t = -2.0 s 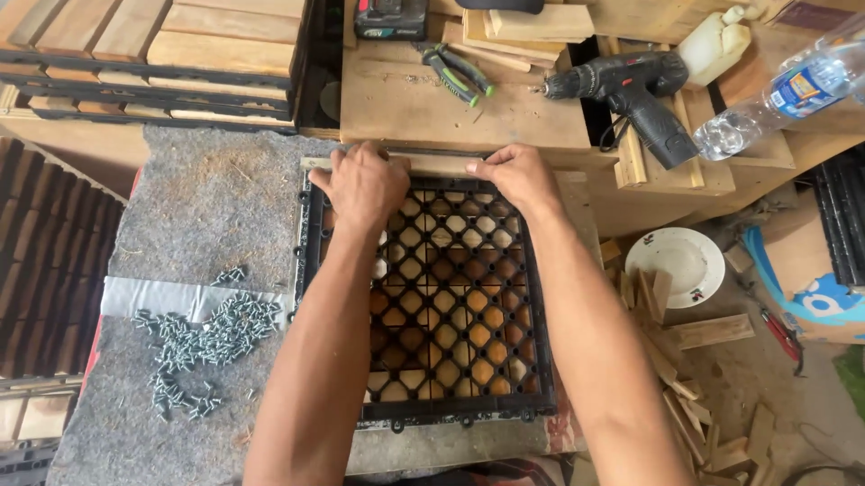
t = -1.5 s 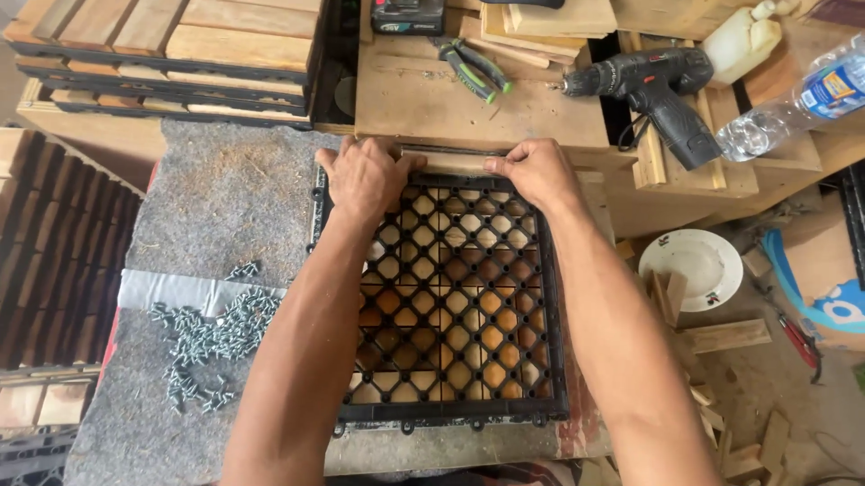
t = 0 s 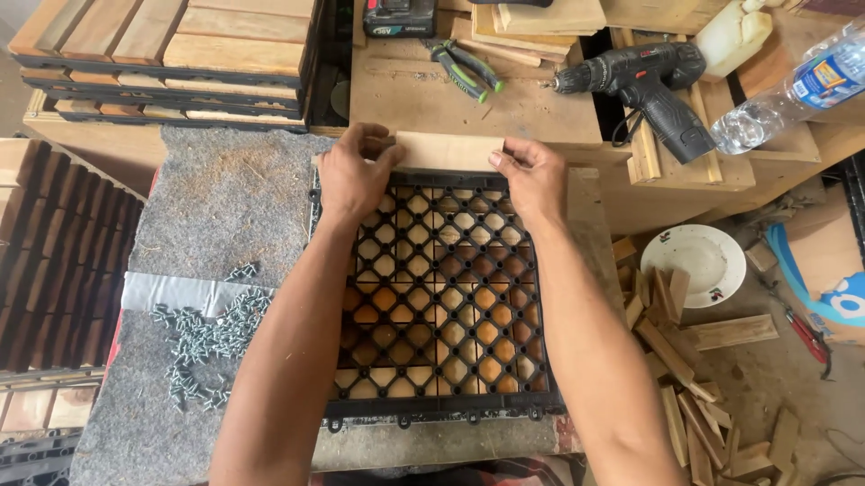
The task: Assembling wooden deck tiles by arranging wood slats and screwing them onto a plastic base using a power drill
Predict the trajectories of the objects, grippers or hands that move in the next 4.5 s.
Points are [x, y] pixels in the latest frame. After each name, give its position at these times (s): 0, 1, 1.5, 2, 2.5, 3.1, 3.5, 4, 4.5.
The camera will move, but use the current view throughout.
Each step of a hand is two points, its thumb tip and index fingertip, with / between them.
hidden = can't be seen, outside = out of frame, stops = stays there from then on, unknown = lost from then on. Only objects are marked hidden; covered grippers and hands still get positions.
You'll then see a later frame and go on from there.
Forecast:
light wooden slat: [449, 151] [446, 146] [479, 154] [464, 157] [468, 155] [465, 156] [464, 154] [464, 159] [470, 163]
left hand: [399, 158]/[387, 135] [414, 140]/[388, 152] [426, 157]/[404, 165] [421, 164]/[418, 155] [422, 162]/[413, 153] [426, 157]/[396, 155] [414, 154]/[380, 148] [416, 150]/[383, 150] [428, 152]/[407, 157]
right hand: [490, 152]/[503, 139] [493, 151]/[495, 152] [524, 150]/[531, 155] [501, 166]/[517, 159] [502, 168]/[520, 160] [502, 169]/[515, 170] [504, 165]/[517, 172] [499, 161]/[514, 180] [513, 164]/[522, 162]

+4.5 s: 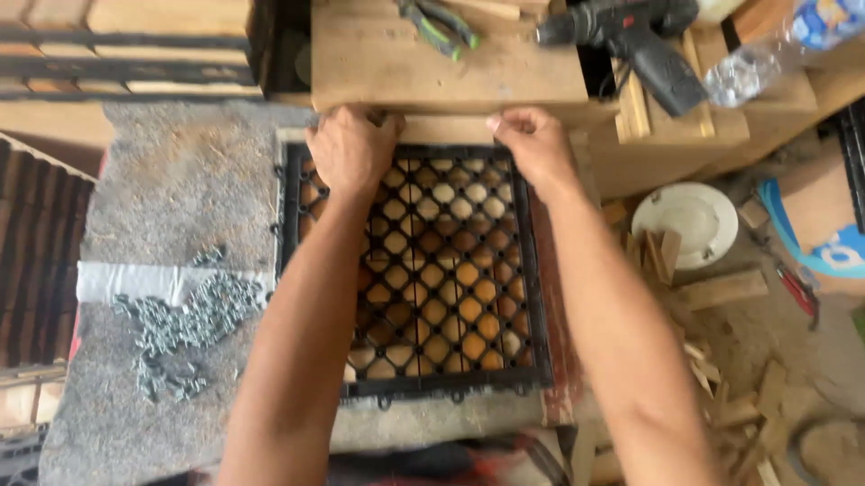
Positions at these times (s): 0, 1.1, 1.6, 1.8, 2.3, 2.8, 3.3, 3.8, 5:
left hand: [399, 118]/[378, 125] [422, 329]/[370, 241] [421, 274]/[368, 204] [416, 268]/[368, 204] [418, 273]/[370, 209] [442, 343]/[396, 261] [432, 336]/[401, 271] [392, 259]/[327, 196] [207, 366]/[217, 339]
right hand: [491, 127]/[501, 124] [512, 337]/[508, 306] [483, 302]/[503, 250] [576, 390]/[588, 357] [604, 401]/[585, 362] [560, 370]/[581, 333] [433, 311]/[447, 253] [413, 237]/[435, 189] [681, 473]/[688, 446]

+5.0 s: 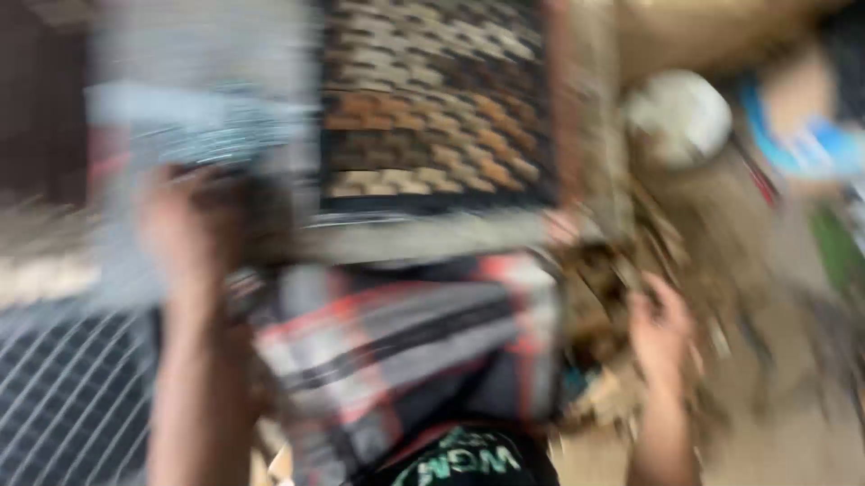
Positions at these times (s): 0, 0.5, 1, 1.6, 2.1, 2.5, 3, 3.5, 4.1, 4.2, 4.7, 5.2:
teal cordless drill: [579, 377] [579, 377] [711, 293] hidden [423, 413] [278, 189] [220, 101] [224, 82] [378, 115] [418, 127] [484, 234] hidden
small silver screw: hidden hidden hidden [439, 169] [398, 199] [331, 187] [300, 189] hidden hidden hidden hidden hidden
right hand: [640, 297]/[648, 277] [548, 353]/[553, 324] [605, 324]/[632, 322] [605, 278]/[626, 272] [584, 286]/[556, 227] [495, 219]/[486, 181] [425, 167]/[401, 123] [383, 148]/[333, 117] [473, 181]/[459, 106] [497, 180]/[501, 121] [550, 241]/[560, 203] [540, 257]/[550, 227]

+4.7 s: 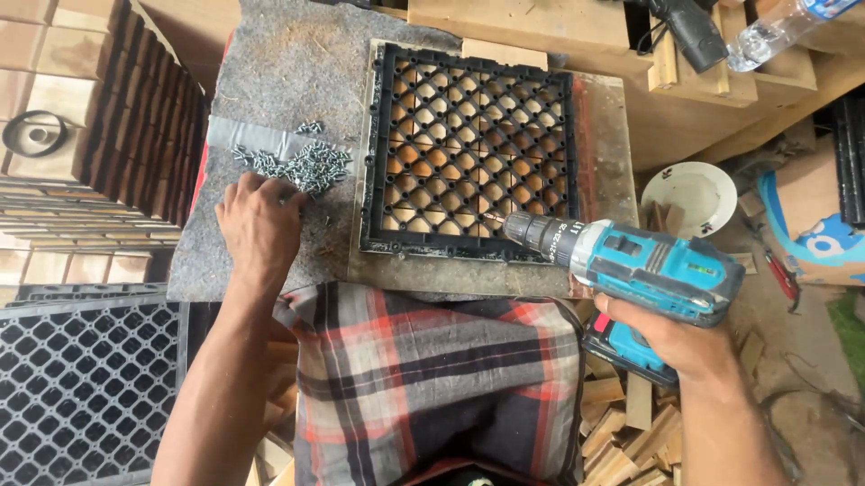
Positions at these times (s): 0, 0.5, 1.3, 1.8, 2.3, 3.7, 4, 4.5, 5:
teal cordless drill: [638, 266] [634, 278] [626, 289] [592, 193] [549, 186] [665, 267] [666, 271] [690, 206] [657, 206]
small silver screw: hidden hidden hidden hidden hidden [488, 195] [490, 198] [501, 213] [508, 232]
left hand: [304, 192]/[290, 182] [350, 186]/[354, 179] [444, 215]/[452, 215] [445, 245]/[428, 201] [402, 201]/[393, 170] [476, 194]/[488, 191] [477, 195]/[493, 200] [492, 213]/[507, 217] [501, 243]/[474, 173]
right hand: [600, 297]/[611, 263] [591, 310]/[603, 284] [647, 313]/[607, 241] [585, 244]/[567, 203] [560, 232]/[544, 209] [610, 291]/[622, 266] [612, 298]/[629, 259] [654, 272]/[661, 215] [643, 271]/[638, 219]

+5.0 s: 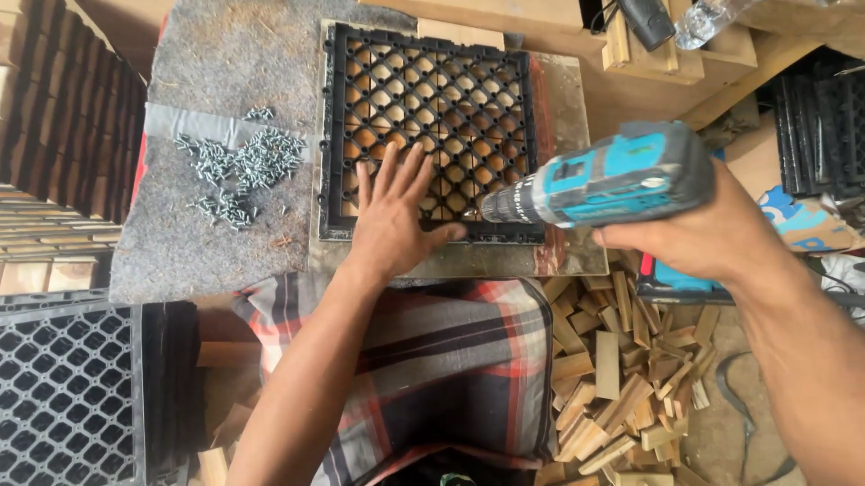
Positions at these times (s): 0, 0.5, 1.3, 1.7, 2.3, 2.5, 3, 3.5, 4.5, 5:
teal cordless drill: [608, 180] [550, 160] [531, 174] [618, 202] [660, 255] [641, 261] [655, 276] [670, 284] [624, 189] [574, 150]
small silver screw: hidden hidden hidden hidden [481, 188] [476, 192] [484, 210] [488, 205] [498, 211] hidden
left hand: [463, 227]/[432, 157] [460, 243]/[430, 165] [345, 145]/[344, 119] [262, 108]/[261, 111] [455, 170]/[464, 186] [467, 184]/[484, 194] [474, 207]/[487, 215] [472, 199]/[493, 199] [482, 234]/[462, 186] [394, 183]/[372, 155]
right hand: [598, 245]/[591, 194] [561, 216]/[541, 188] [559, 221]/[548, 205] [594, 245]/[605, 197] [601, 281]/[617, 251] [603, 283]/[596, 238] [605, 301]/[626, 281] [629, 317]/[640, 245] [614, 241]/[611, 190] [591, 201]/[576, 191]

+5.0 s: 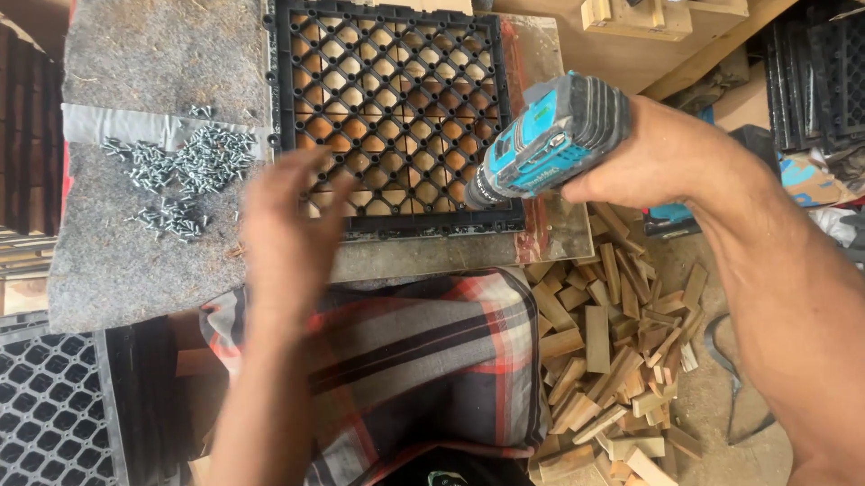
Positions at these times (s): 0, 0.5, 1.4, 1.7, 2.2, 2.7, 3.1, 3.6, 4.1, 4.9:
teal cordless drill: [549, 139] [531, 167] [653, 296] [659, 299] [665, 293] [645, 175] [608, 129] [591, 149] [655, 235] [639, 305]
small silver screw: hidden hidden [481, 198] [486, 197] [506, 213] [515, 196] hidden hidden hidden hidden
left hand: [353, 187]/[325, 156] [192, 204]/[174, 194] [471, 186]/[480, 204] [477, 183]/[487, 202] [498, 199]/[493, 206] [503, 225]/[473, 179] [402, 171]/[379, 142] [208, 206]/[166, 184] [279, 153]/[273, 148] [472, 194]/[480, 202]
right hand: [569, 196]/[553, 185] [572, 219]/[557, 193] [587, 298]/[615, 240] [604, 302]/[623, 242] [669, 310]/[664, 274] [629, 233]/[628, 188] [618, 189]/[604, 178] [621, 206]/[606, 187] [597, 263]/[617, 216] [654, 311]/[635, 251]

